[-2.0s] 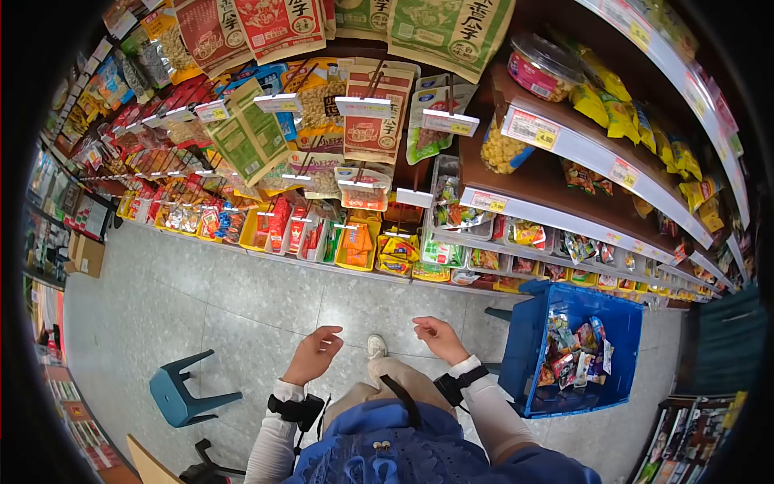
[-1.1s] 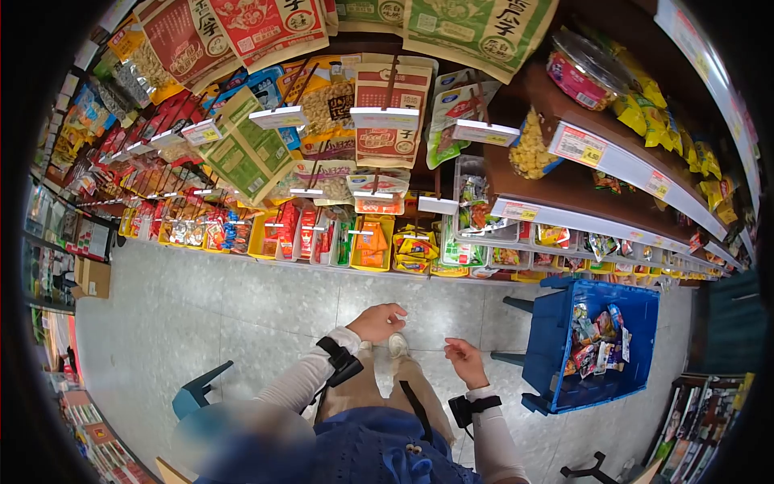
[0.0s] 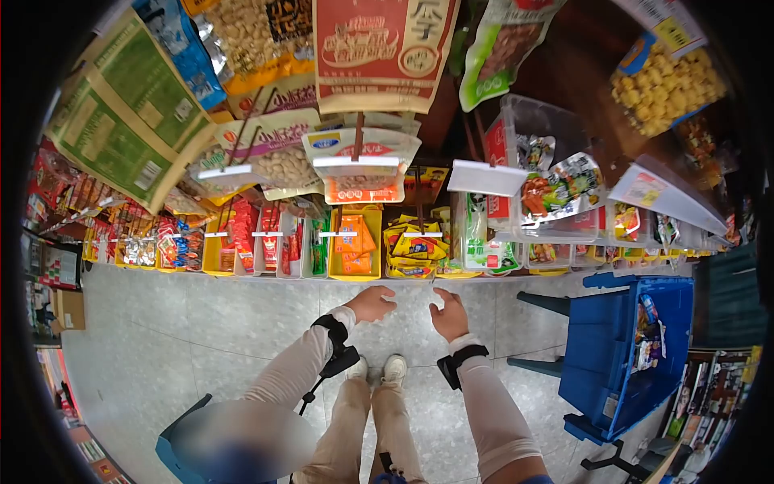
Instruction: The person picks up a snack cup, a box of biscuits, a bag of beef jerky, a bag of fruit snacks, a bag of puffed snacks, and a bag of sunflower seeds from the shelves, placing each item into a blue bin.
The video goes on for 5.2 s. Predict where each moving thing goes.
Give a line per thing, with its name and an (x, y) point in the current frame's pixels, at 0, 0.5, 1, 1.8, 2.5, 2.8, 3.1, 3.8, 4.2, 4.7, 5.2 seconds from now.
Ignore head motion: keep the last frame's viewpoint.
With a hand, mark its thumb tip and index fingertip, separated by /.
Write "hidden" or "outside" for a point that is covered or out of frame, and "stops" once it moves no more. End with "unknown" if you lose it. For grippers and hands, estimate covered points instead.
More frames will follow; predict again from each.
yellow beef jerky bag: (414, 271) (411, 271) (412, 268) (482, 346) (650, 369) (672, 343) (632, 339) (604, 347) stops
left hand: (395, 305)/(393, 298) (404, 285)/(395, 272) (401, 282)/(393, 263) (464, 365)/(468, 352) (648, 394)/(647, 371) (667, 363)/(663, 338) (662, 339)/(655, 336) (661, 340)/(650, 337) (664, 360)/(658, 359) (427, 321)/(425, 315) (400, 283)/(398, 276)
right hand: (432, 307)/(436, 290) (422, 278)/(423, 263) (424, 270)/(425, 266) (483, 369)/(479, 367) (653, 395)/(654, 383) (677, 357)/(676, 349) (626, 349)/(625, 345) (636, 348)/(632, 344) (659, 364)/(655, 354) (442, 341)/(443, 329) (424, 284)/(427, 271)

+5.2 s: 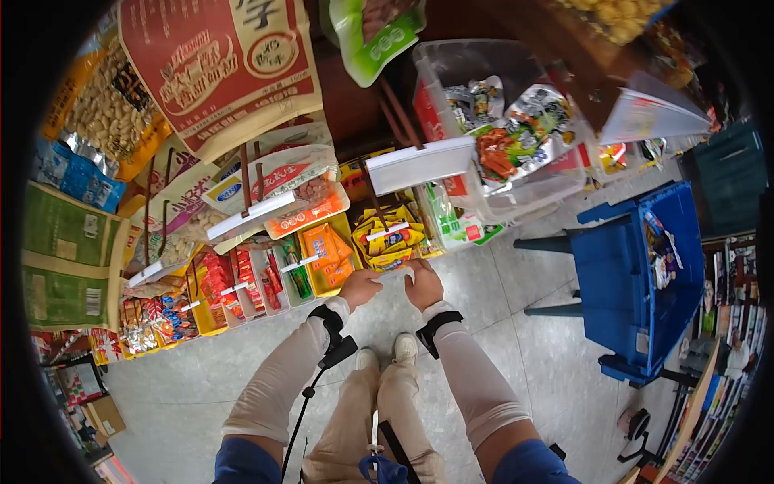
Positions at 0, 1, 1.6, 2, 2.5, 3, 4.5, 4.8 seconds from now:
yellow beef jerky bag: (389, 260) (386, 273) (496, 369) (617, 363) (686, 263) (622, 274) hidden hidden
left hand: (383, 286)/(379, 279) (380, 292)/(374, 271) (493, 404)/(493, 389) (641, 390)/(633, 375) (699, 272)/(686, 263) (663, 261)/(644, 254) (597, 437)/(604, 400) (525, 460)/(523, 386)
right hand: (409, 277)/(408, 263) (404, 277)/(404, 273) (540, 405)/(567, 367) (646, 397)/(646, 376) (704, 280)/(701, 272) (621, 282)/(619, 276) (642, 421)/(639, 397) (631, 427)/(621, 401)

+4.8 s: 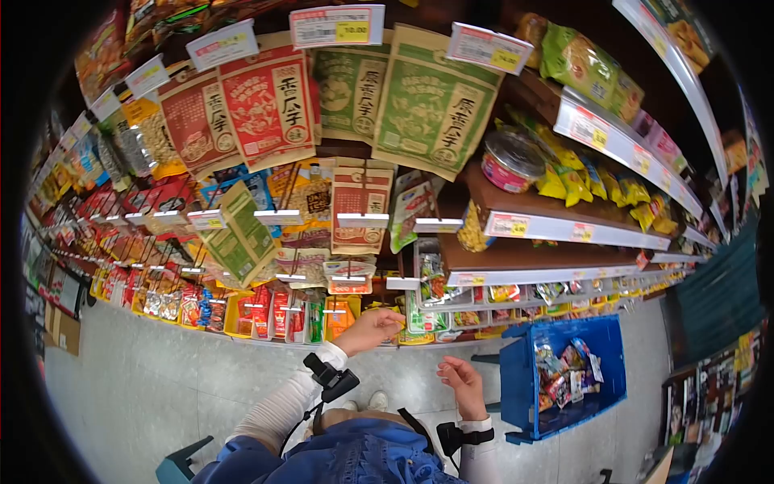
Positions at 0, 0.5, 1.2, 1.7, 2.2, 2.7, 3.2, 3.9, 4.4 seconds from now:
red and tan sunflower seed bag: (360, 208) (360, 208) (360, 208) (360, 205) (361, 206) (351, 218) (349, 251) (363, 306) (396, 348)
left hand: (399, 328)/(403, 321) (380, 295)/(384, 287) (335, 225)/(329, 217) (338, 222)/(332, 222) (334, 222)/(330, 226) (326, 223)/(325, 230) (322, 251)/(321, 259) (333, 306)/(331, 313) (367, 344)/(370, 333)
right hand: (446, 368)/(444, 359) (414, 325)/(411, 315) (376, 262)/(381, 253) (371, 246)/(383, 231) (375, 246)/(390, 234) (376, 247)/(390, 234) (372, 276)/(385, 259) (389, 331)/(399, 309) (418, 371)/(428, 350)

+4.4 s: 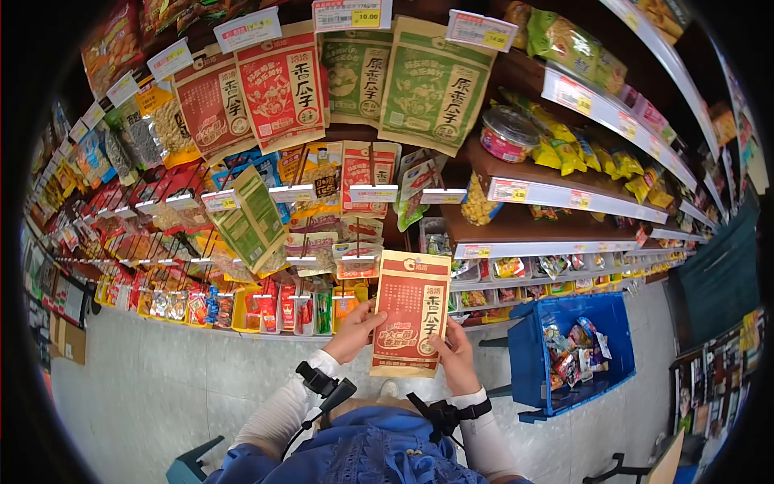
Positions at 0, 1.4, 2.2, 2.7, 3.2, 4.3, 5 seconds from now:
red and tan sunflower seed bag: (410, 313) (413, 387) (398, 375) (399, 373) (393, 367) (402, 357) (402, 350)
left hand: (381, 313)/(383, 304) (389, 368)/(394, 366) (371, 355)/(381, 359) (369, 349)/(382, 353) (360, 341)/(375, 345) (371, 330)/(387, 331) (366, 325)/(382, 327)
right hand: (432, 338)/(440, 317) (434, 414)/(448, 392) (422, 406)/(437, 383) (422, 402)/(437, 380) (419, 399)/(432, 376) (427, 389)/(442, 366) (427, 383)/(440, 359)

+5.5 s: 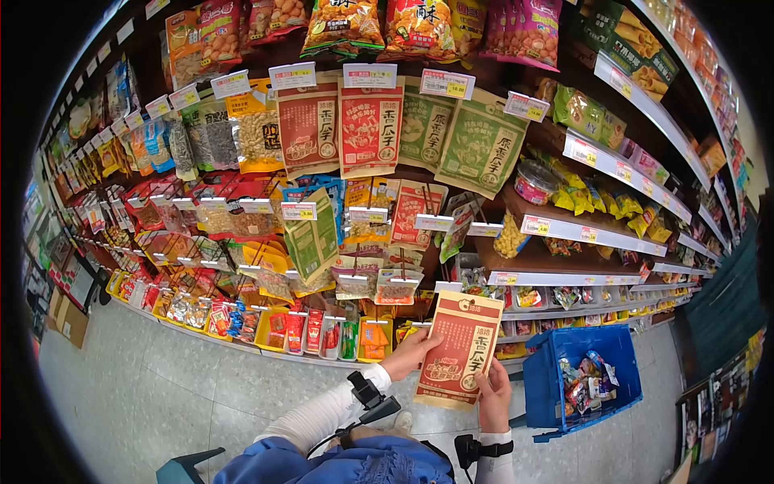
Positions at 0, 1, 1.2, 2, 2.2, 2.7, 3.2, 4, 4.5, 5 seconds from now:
red and tan sunflower seed bag: (460, 350) (464, 365) (448, 365) (444, 380) (453, 382) (502, 373) (526, 369) (525, 361) (518, 346) (481, 349)
left hand: (442, 335)/(445, 332) (450, 369)/(450, 363) (436, 371)/(436, 366) (430, 387)/(433, 381) (440, 389)/(442, 381) (488, 368)/(487, 373) (514, 362)/(510, 365) (508, 354)/(505, 357) (500, 343)/(494, 346) (455, 340)/(477, 336)
right hand: (479, 374)/(488, 357) (484, 388)/(491, 375) (471, 387)/(477, 374) (464, 402)/(469, 390) (473, 403)/(478, 391) (522, 392)/(522, 382) (544, 386)/(543, 377) (545, 376)/(544, 366) (532, 371)/(538, 357) (506, 390)/(508, 370)

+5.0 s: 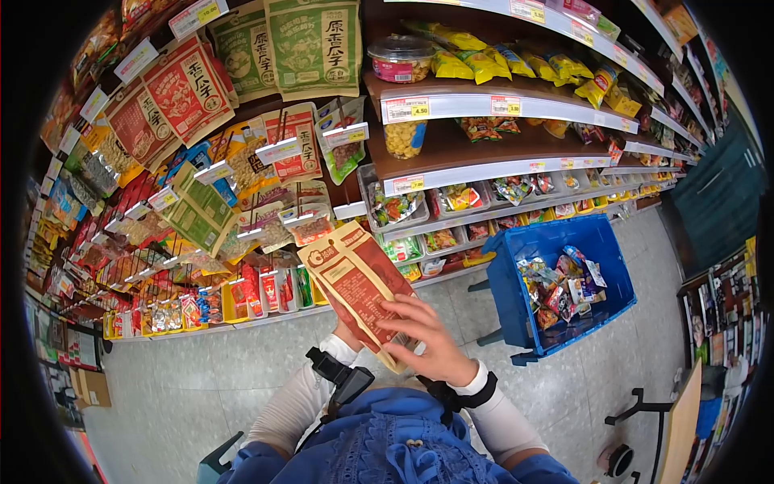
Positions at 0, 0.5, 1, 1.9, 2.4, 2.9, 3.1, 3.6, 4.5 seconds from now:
red and tan sunflower seed bag: (363, 290) (384, 292) (400, 287) (379, 299) (533, 277) (576, 281) (560, 287) (530, 286) (535, 266)
left hand: (345, 279)/(373, 267) (364, 277)/(380, 281) (375, 296)/(382, 295) (356, 305)/(363, 297) (520, 282)/(517, 277) (578, 284)/(562, 281) (558, 290)/(551, 292) (543, 284)/(539, 288) (558, 262)/(554, 261)
right hand: (391, 347)/(384, 321) (387, 345)/(399, 295) (423, 314)/(433, 283) (407, 326)/(406, 314) (556, 298)/(550, 290) (589, 292)/(590, 286) (571, 296)/(575, 289) (537, 297)/(540, 292) (564, 275)/(561, 272)

